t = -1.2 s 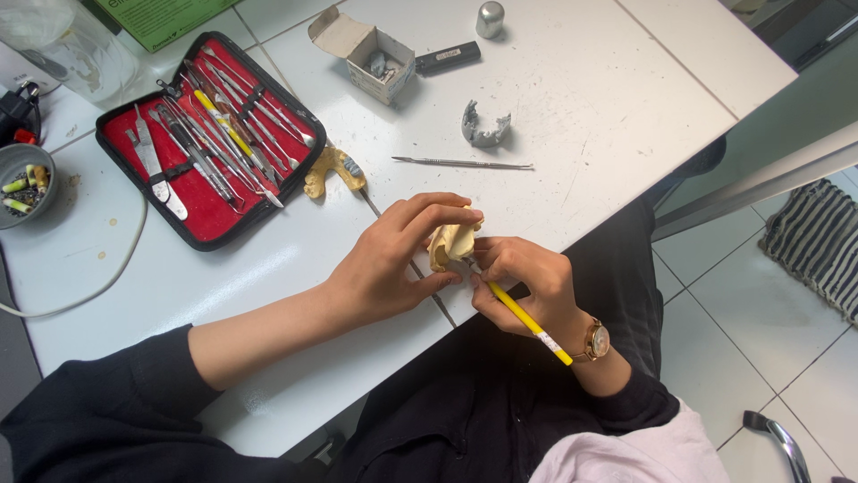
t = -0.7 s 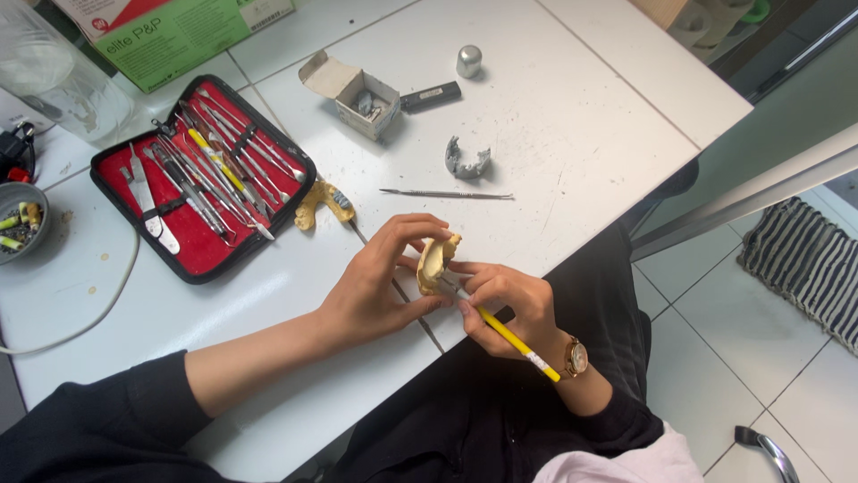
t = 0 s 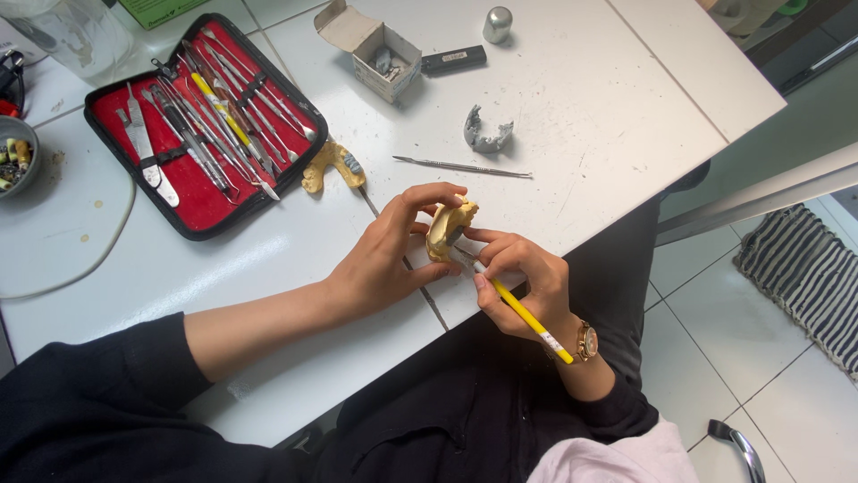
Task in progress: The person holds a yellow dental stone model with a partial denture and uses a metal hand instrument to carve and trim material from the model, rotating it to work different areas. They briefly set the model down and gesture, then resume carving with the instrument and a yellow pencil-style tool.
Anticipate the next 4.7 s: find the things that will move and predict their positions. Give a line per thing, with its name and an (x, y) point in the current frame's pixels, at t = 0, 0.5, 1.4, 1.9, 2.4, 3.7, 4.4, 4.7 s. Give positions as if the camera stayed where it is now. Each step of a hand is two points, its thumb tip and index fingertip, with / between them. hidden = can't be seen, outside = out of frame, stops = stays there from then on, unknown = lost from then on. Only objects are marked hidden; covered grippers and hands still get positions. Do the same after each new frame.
yellow-handled carving knife: (517, 307) (516, 297) (507, 293) (507, 300) (503, 307) (500, 305) (510, 300) (509, 300)
right hand: (478, 274)/(489, 270) (472, 269)/(485, 265) (467, 260)/(482, 259) (465, 264)/(480, 263) (463, 271)/(477, 271) (462, 268)/(477, 270) stops

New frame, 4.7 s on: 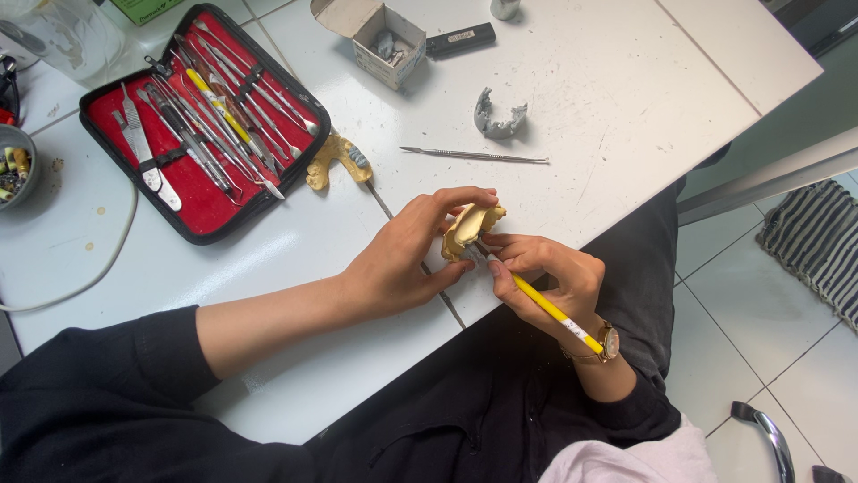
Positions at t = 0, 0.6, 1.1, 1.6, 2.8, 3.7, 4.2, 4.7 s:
yellow-handled carving knife: (542, 301) (542, 299) (539, 301) (535, 309) (536, 315) (538, 313) (543, 314) (534, 319)
left hand: (471, 270)/(488, 196) (467, 269)/(488, 194) (467, 270)/(489, 193) (467, 272)/(492, 195) (468, 274)/(502, 208) (467, 274)/(497, 207) (469, 275)/(496, 207) (475, 268)/(482, 180)
right hand: (493, 262)/(503, 263) (492, 262)/(504, 264) (488, 266)/(503, 269) (488, 269)/(507, 274) (486, 269)/(506, 275) (489, 271)/(503, 275) (497, 270)/(509, 278) (496, 309)/(495, 270)

